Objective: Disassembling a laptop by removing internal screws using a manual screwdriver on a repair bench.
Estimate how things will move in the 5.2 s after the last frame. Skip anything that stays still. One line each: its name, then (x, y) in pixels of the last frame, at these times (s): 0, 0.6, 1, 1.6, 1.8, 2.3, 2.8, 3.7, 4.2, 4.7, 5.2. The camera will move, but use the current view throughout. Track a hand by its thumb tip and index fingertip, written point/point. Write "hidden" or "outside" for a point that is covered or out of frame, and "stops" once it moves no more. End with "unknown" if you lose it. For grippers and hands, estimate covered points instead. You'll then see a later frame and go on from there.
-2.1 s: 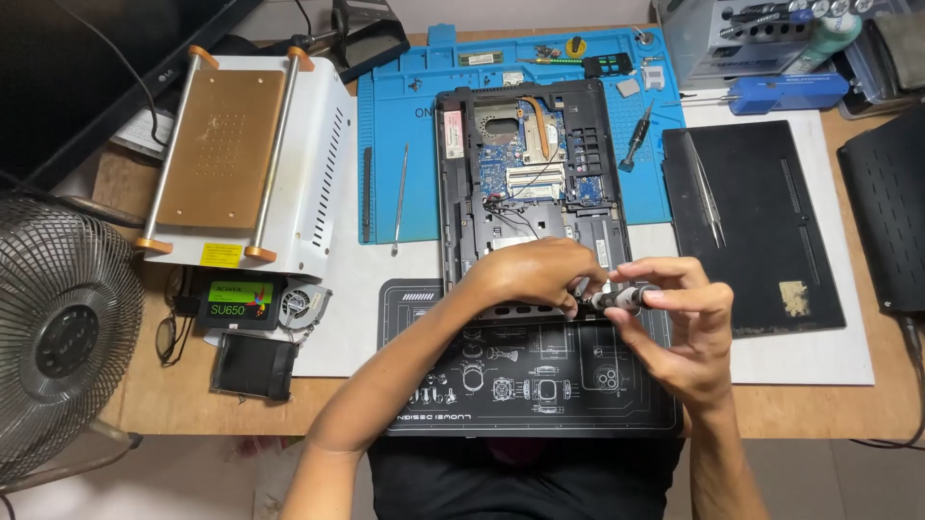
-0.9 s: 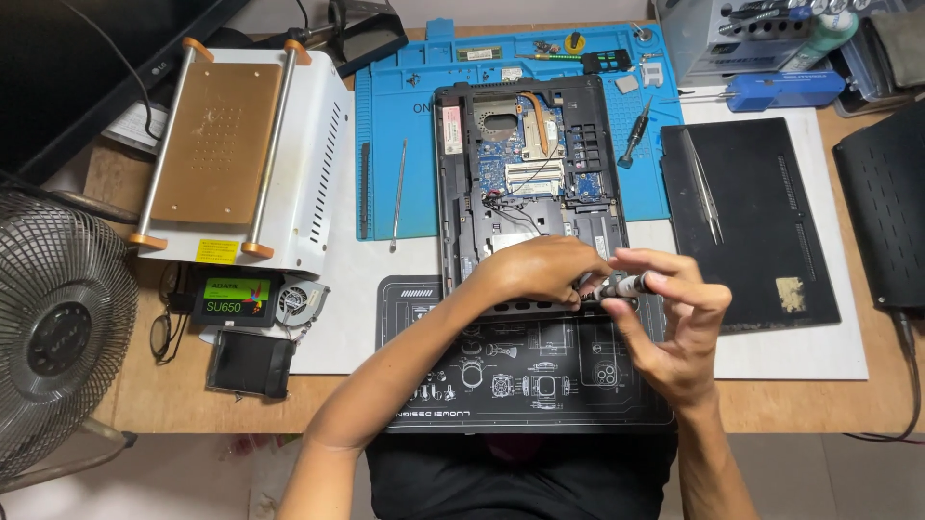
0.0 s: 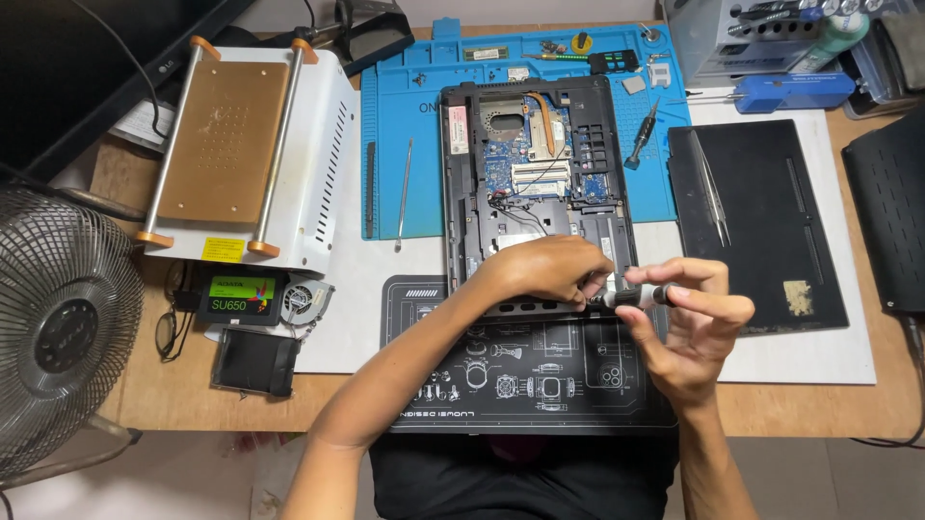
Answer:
grey and black precision screwdriver: (636, 295) (626, 295) (630, 291) (627, 285) (628, 293) (627, 282) (625, 288) (624, 286) (623, 287) (625, 285) (653, 278)
right hand: (622, 305)/(678, 293) (612, 302)/(663, 295) (619, 298)/(662, 288) (618, 294)/(653, 278) (617, 304)/(664, 291) (623, 294)/(659, 274) (618, 301)/(658, 281) (619, 302)/(654, 275) (616, 300)/(649, 276) (620, 298)/(654, 273) (658, 292)/(711, 274)

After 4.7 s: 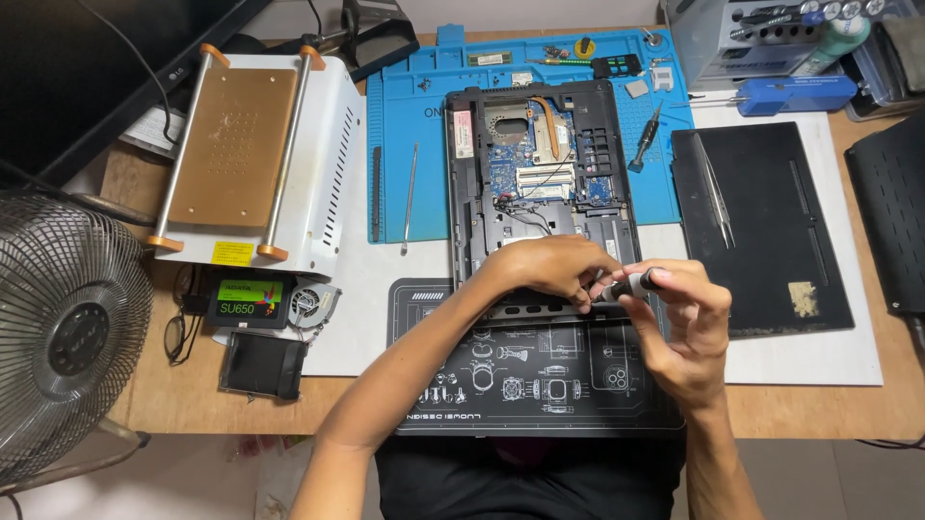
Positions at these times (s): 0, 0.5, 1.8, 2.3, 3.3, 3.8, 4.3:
grey and black precision screwdriver: (630, 286) (659, 278) (655, 282) (658, 281) (654, 285) (669, 284) (676, 283)
left hand: (588, 319)/(592, 300) (591, 302)/(591, 298) (584, 307)/(591, 296) (583, 305)/(591, 298) (589, 308)/(588, 304) (586, 312)/(587, 300) (585, 322)/(574, 308)
right hand: (626, 299)/(660, 274) (663, 292)/(717, 274) (650, 292)/(699, 271) (658, 292)/(712, 270) (650, 294)/(700, 270) (668, 294)/(723, 277) (671, 295)/(728, 276)

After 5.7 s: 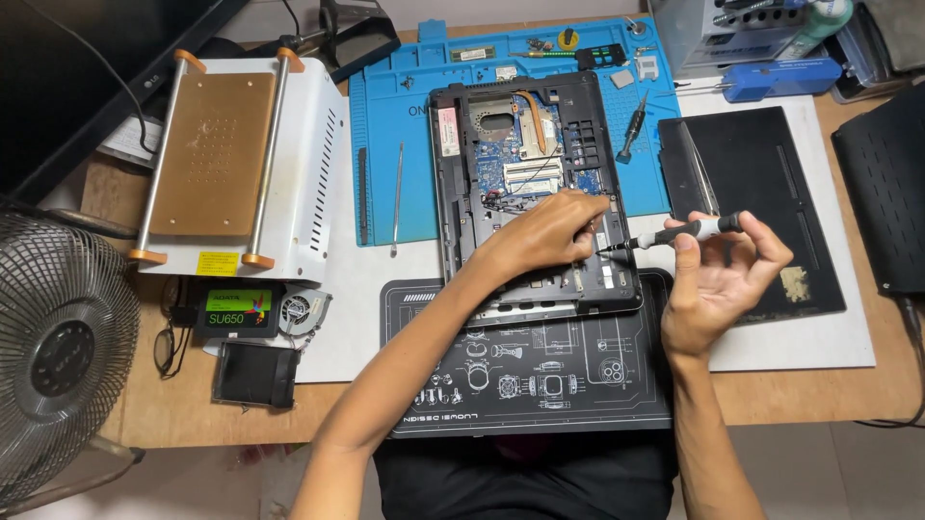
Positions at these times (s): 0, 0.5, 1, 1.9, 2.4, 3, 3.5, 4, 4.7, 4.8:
grey and black precision screwdriver: (676, 234) (684, 230) (795, 210) (827, 207) (820, 193) (707, 84) (626, 42) (618, 40) (650, 49) (663, 56)
black laptop bottom cover: (750, 211) (750, 211) (750, 211) (740, 208) (732, 208) (758, 191) stops
left hand: (580, 236)/(584, 237) (587, 231)/(604, 224) (691, 218)/(678, 215) (732, 195)/(725, 199) (705, 179)/(700, 181) (621, 141)/(610, 139) (555, 138)/(545, 134) (548, 131)/(548, 126) (535, 109)/(535, 97) (533, 108)/(536, 96)
right hand: (686, 233)/(740, 222) (695, 233)/(753, 220) (803, 209)/(834, 166) (770, 208)/(834, 202) (768, 193)/(813, 191) (685, 85)/(710, 98) (613, 44)/(615, 17) (611, 38)/(615, 16) (649, 56)/(655, 30) (662, 57)/(671, 32)

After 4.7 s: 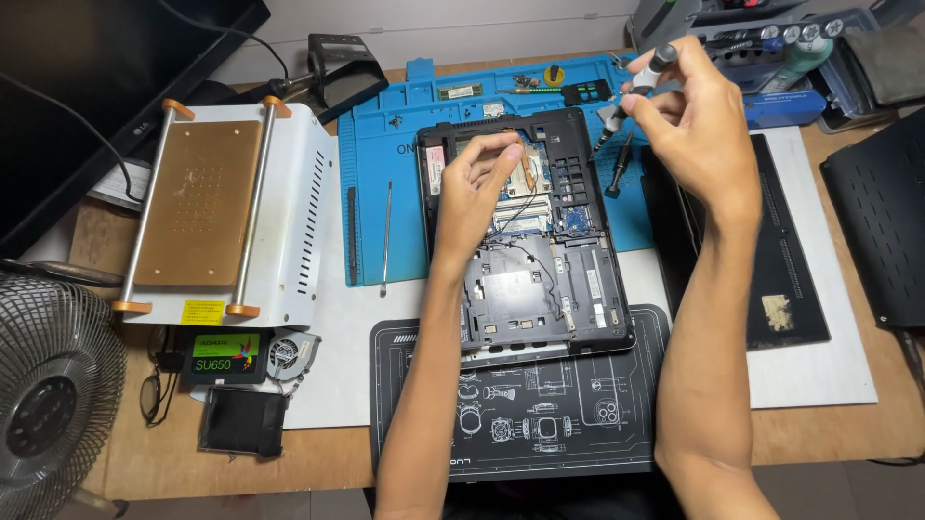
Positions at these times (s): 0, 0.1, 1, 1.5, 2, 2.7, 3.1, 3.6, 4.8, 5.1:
grey and black precision screwdriver: (633, 94) (646, 99) (604, 75) (600, 78) (607, 78) (603, 81) (602, 81) (601, 84) (631, 80) (641, 88)
left hand: (519, 153)/(521, 138) (517, 151)/(521, 137) (514, 154)/(523, 145) (517, 154)/(519, 157) (523, 160)/(520, 165) (529, 162)/(530, 169) (528, 161)/(534, 167) (528, 162)/(533, 168) (508, 147)/(514, 135) (505, 146)/(515, 136)
right hand: (632, 101)/(637, 75) (646, 100)/(653, 76) (601, 66)/(633, 52) (604, 62)/(630, 40) (607, 66)/(629, 39) (596, 70)/(629, 49) (598, 75)/(614, 43) (590, 74)/(637, 57) (630, 60)/(655, 42) (634, 81)/(660, 63)

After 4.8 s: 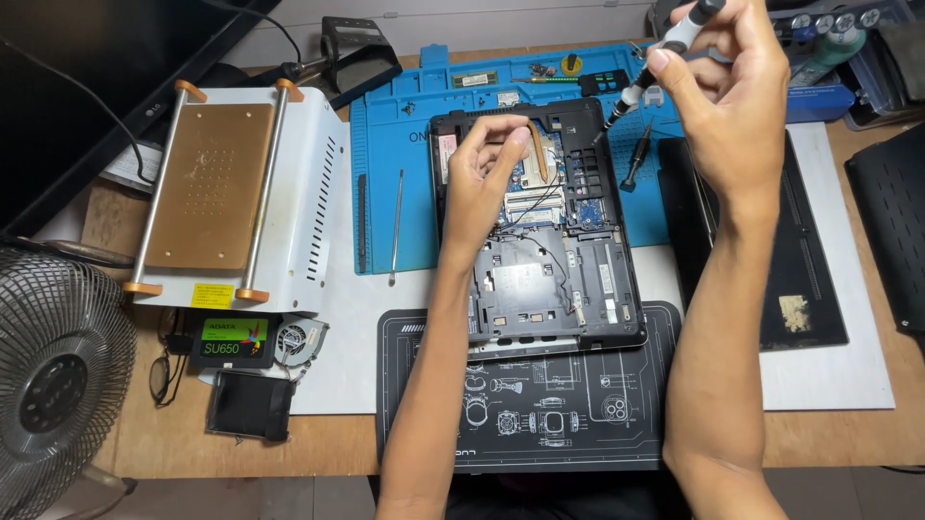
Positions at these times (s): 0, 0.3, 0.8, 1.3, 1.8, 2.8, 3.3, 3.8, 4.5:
grey and black precision screwdriver: (656, 68) (664, 78) (635, 86) (608, 93) (609, 104) stops
left hand: (525, 136)/(531, 124) (521, 135)/(531, 126) (519, 137)/(529, 128) (517, 135)/(527, 127) (517, 136)/(526, 129) (516, 135)/(526, 129) (507, 136)/(517, 128) (425, 158)/(437, 154) (459, 179)/(461, 167)
right hand: (656, 47)/(683, 28) (658, 70)/(686, 51) (629, 81)/(651, 60) (601, 94)/(623, 72) (600, 98)/(618, 81) (585, 104)/(612, 92) (602, 108)/(615, 90) (609, 115)/(611, 93) (598, 93)/(623, 92)

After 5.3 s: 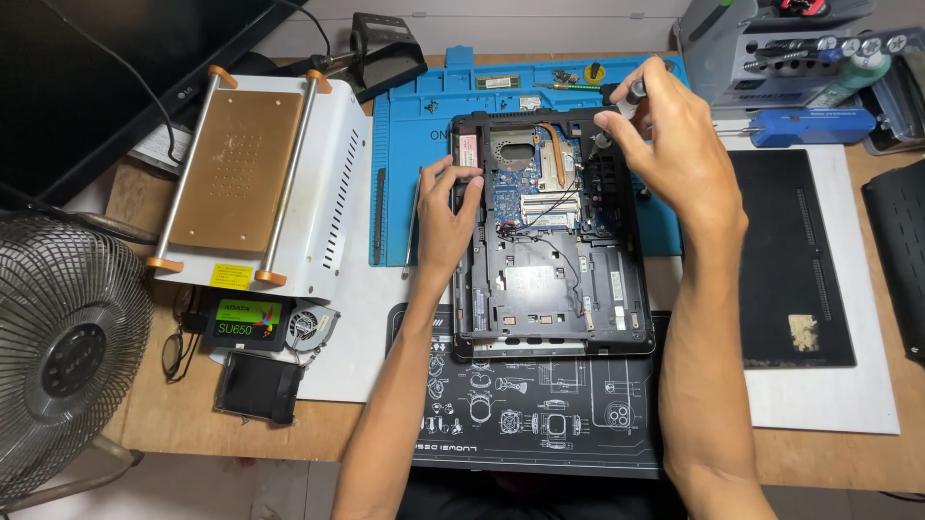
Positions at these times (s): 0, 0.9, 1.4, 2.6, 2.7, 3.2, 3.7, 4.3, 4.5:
right hand: (601, 116)/(626, 110) (611, 112)/(647, 102) (621, 116)/(636, 99) (614, 119)/(627, 84) (615, 119)/(628, 84) (613, 121)/(623, 84) (616, 119)/(625, 82) (620, 116)/(637, 91) (618, 115)/(626, 86)

